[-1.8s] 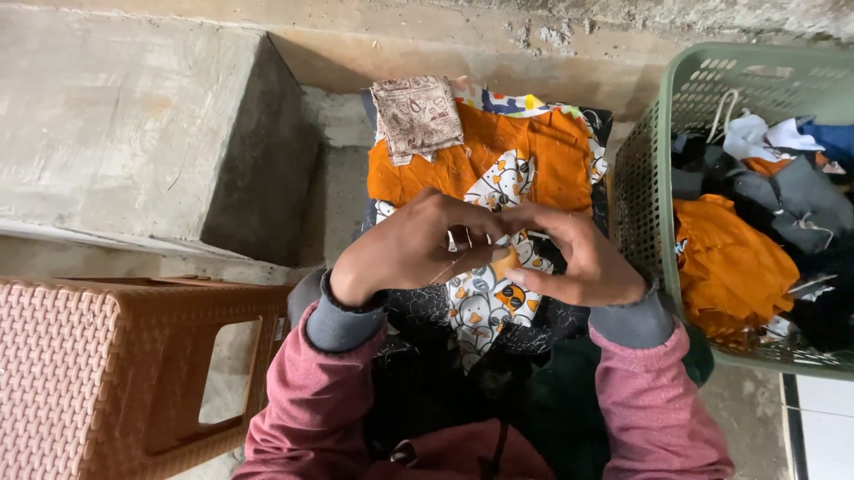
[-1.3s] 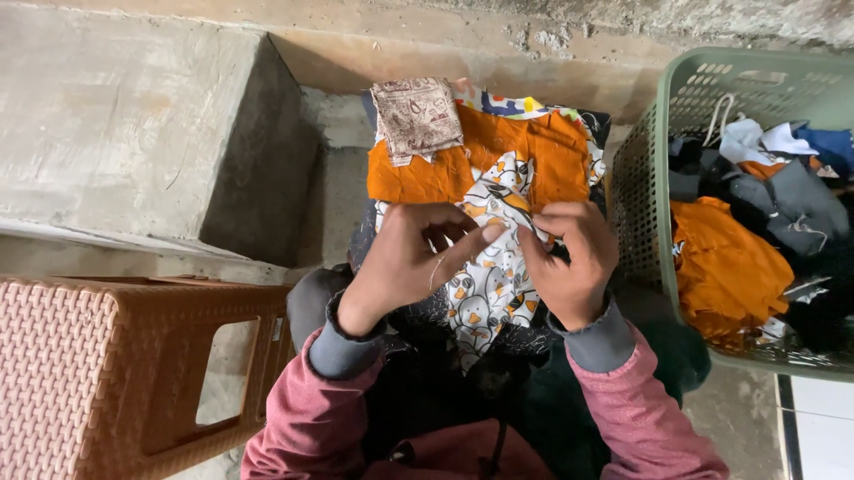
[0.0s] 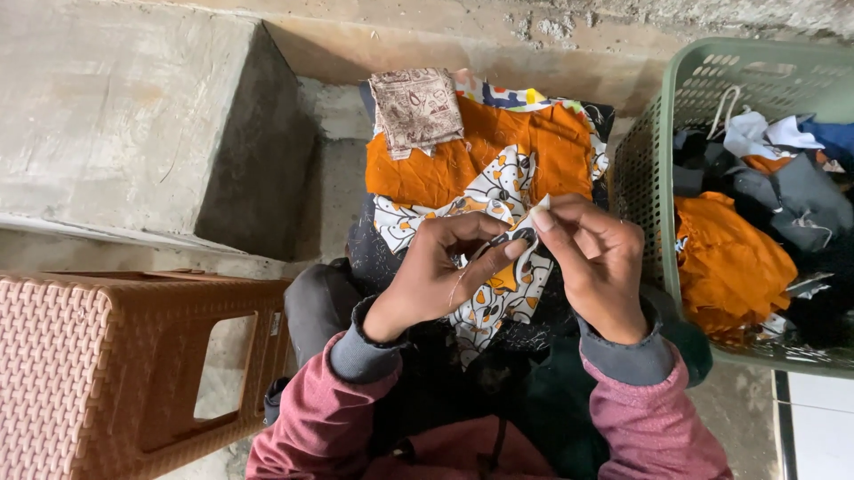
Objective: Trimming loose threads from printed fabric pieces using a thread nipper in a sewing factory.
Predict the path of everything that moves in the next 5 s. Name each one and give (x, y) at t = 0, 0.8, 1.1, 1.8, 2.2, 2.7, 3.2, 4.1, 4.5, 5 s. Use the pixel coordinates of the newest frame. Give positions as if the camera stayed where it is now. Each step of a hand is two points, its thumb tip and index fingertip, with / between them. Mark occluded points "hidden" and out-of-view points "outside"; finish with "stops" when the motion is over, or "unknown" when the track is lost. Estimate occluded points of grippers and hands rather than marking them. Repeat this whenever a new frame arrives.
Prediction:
white and orange duck-print fabric: (499, 260) (494, 265) (491, 261) (494, 258) (493, 249) (497, 252) (496, 231) (487, 248) (511, 242) (525, 224)
metal thread nipper: hidden (533, 236) (540, 241) (603, 232) (595, 224) (669, 182) (809, 143) (625, 197) (621, 197) (686, 160)
left hand: (516, 251)/(520, 245) (493, 234)/(494, 227) (497, 236)/(498, 224) (515, 248)/(510, 231) (503, 271)/(494, 252) (476, 305)/(435, 297) (435, 253)/(431, 251) (549, 201)/(533, 204) (504, 307)/(466, 284) (491, 300)/(490, 297)
right hand: (535, 216)/(527, 229) (539, 233)/(544, 219) (542, 250)/(545, 242) (566, 249)/(555, 233) (545, 219)/(547, 235) (618, 166)/(626, 197) (778, 109)/(770, 124) (585, 213)/(577, 223) (583, 221)/(582, 211) (636, 177)/(636, 180)

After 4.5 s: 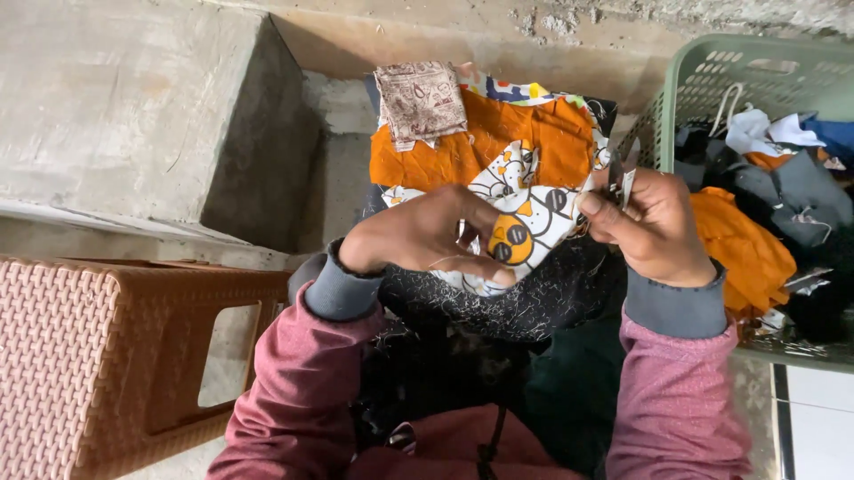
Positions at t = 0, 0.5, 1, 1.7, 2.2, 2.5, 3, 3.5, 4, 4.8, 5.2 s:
white and orange duck-print fabric: (515, 224) (529, 209) (538, 210) (571, 203) (570, 205) (570, 212) (563, 215) (509, 229) (525, 234) (542, 220) (535, 229)
metal thread nipper: (624, 183) (688, 146) (705, 144) (799, 131) (760, 125) (760, 132) (749, 140) (574, 250) (621, 216) (659, 191) (626, 212)
left hand: (507, 286)/(471, 264) (494, 285)/(493, 283) (511, 245)/(533, 261) (453, 237)/(467, 251) (527, 291)/(507, 254) (517, 254)/(540, 242) (502, 245)/(499, 268) (518, 272)/(511, 280) (491, 307)/(495, 304) (495, 372)/(483, 361) (512, 260)/(517, 280)
right hand: (587, 206)/(586, 196) (640, 161)/(639, 165) (659, 163)/(662, 164) (756, 126)/(748, 143) (706, 131)/(703, 150) (714, 144)/(707, 158) (701, 146)/(698, 166) (538, 282)/(537, 277) (583, 238)/(575, 234) (616, 196)/(605, 186) (577, 218)/(567, 207)

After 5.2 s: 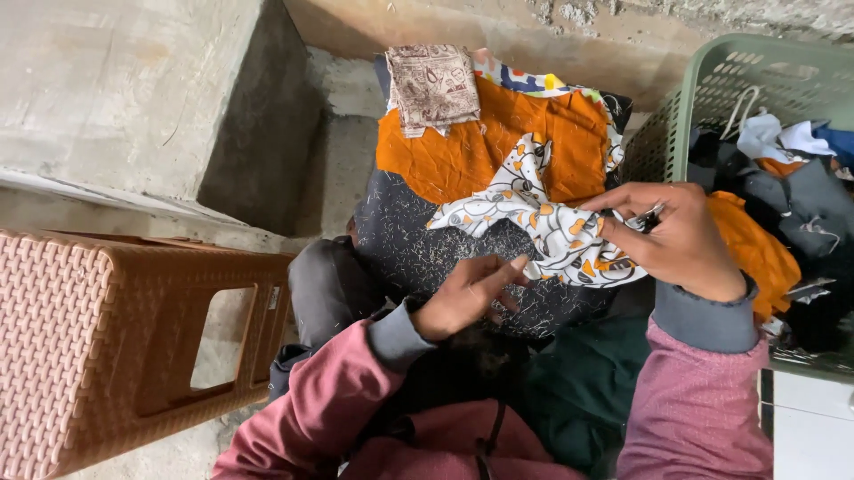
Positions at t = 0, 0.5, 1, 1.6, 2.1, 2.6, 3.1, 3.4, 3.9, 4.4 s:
white and orange duck-print fabric: (550, 229) (527, 232) (517, 237) (506, 231) (506, 230) (510, 230) (511, 232) (518, 231) (513, 242) (504, 220)
metal thread nipper: (646, 217) (601, 239) (636, 230) (627, 214) (592, 293) (592, 290) (604, 282) (747, 237) (593, 253) (533, 251)
left hand: (524, 260)/(526, 280) (487, 247)/(487, 232) (433, 215)/(435, 194) (401, 187)/(399, 180) (387, 172)/(380, 168) (402, 178)/(389, 168) (393, 179)/(380, 171) (370, 173)/(355, 174) (469, 242)/(485, 214) (473, 266)/(486, 213)
right hand: (594, 221)/(584, 209) (568, 284)/(572, 245) (601, 241)/(601, 235) (591, 217)/(608, 233) (582, 307)/(573, 274) (584, 298)/(577, 285) (590, 285)/(583, 285) (701, 232)/(710, 233) (539, 271)/(533, 265) (491, 274)/(493, 272)

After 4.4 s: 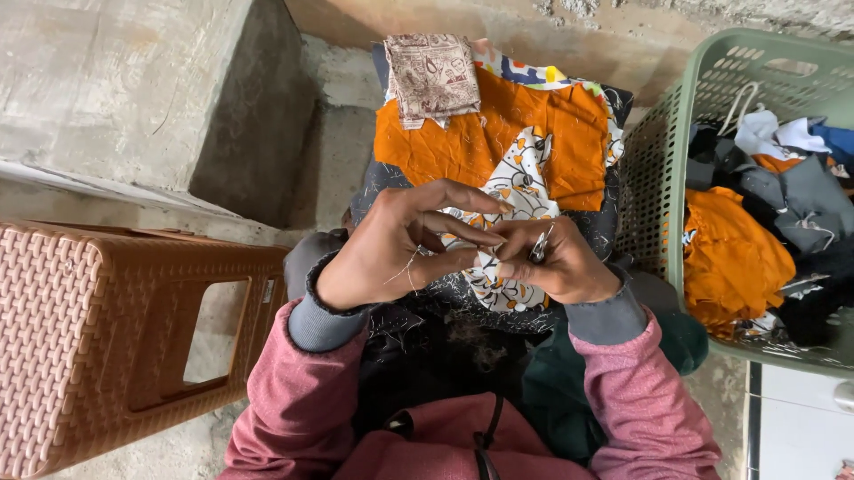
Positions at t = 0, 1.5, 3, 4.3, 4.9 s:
metal thread nipper: (540, 245) (557, 280) (558, 294) (588, 269) (646, 222)
left hand: (482, 260)/(496, 207) (505, 250)/(503, 235) (508, 252)/(513, 247) (538, 283)/(503, 231) (521, 286)/(535, 263)
right hand: (497, 269)/(499, 267) (518, 247)/(515, 247) (515, 252)/(516, 256) (536, 240)/(542, 236) (591, 179)/(604, 183)

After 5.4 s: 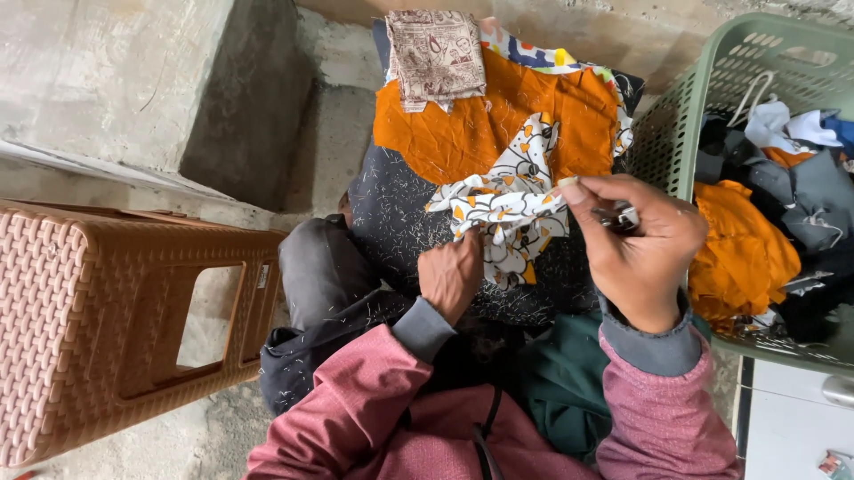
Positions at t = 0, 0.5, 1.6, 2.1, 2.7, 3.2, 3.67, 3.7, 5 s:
white and orange duck-print fabric: (512, 208) (514, 202) (547, 226) (550, 225) (574, 213) (569, 219) (551, 219) (552, 219) (560, 218)
metal thread nipper: (622, 217) (616, 214) (840, 163) (703, 199) (719, 164) (713, 164) (639, 185) (640, 182) (718, 171)
left hand: (471, 238)/(471, 239) (506, 209)/(517, 175) (402, 249)/(390, 263) (515, 264)/(493, 207) (575, 260)/(529, 251) (558, 272)/(506, 266) (593, 251)/(558, 249) (593, 253)/(566, 251) (523, 242)/(518, 238)
right hand: (571, 186)/(580, 187) (561, 186)/(572, 185) (791, 130)/(788, 128) (654, 147)/(664, 151) (667, 115)/(677, 134) (665, 123)/(672, 157) (588, 156)/(601, 179) (589, 155)/(602, 179) (667, 130)/(660, 159)

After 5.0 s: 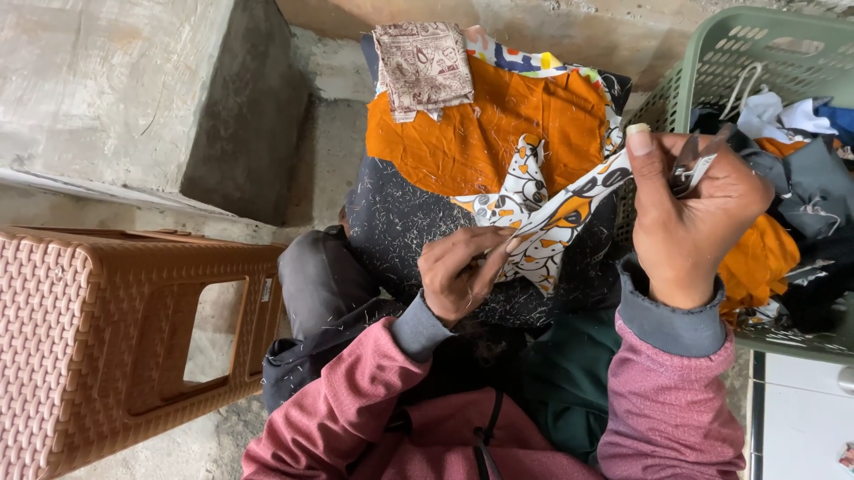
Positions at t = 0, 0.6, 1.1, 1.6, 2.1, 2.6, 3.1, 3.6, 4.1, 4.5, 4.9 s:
metal thread nipper: (694, 167) (712, 171) (706, 176) (714, 178) (728, 194) (744, 195) (725, 205) (651, 195) (600, 183) (617, 181) (625, 179)
left hand: (511, 244)/(505, 241) (532, 255)/(509, 235) (529, 255)/(507, 241) (518, 258)/(501, 248) (516, 255)/(506, 251) (518, 262)/(514, 247) (526, 263)/(523, 251) (524, 242)/(516, 256) (571, 263)/(528, 271) (556, 243)/(537, 259) (548, 248)/(527, 256)
right hand: (641, 129)/(639, 157) (657, 130)/(651, 179) (656, 134)/(651, 164) (658, 151)/(646, 182) (686, 158)/(667, 170) (701, 160)/(674, 186) (668, 160)/(646, 176) (606, 146)/(602, 185) (548, 167)/(578, 207) (563, 161)/(598, 209) (574, 154)/(585, 189)

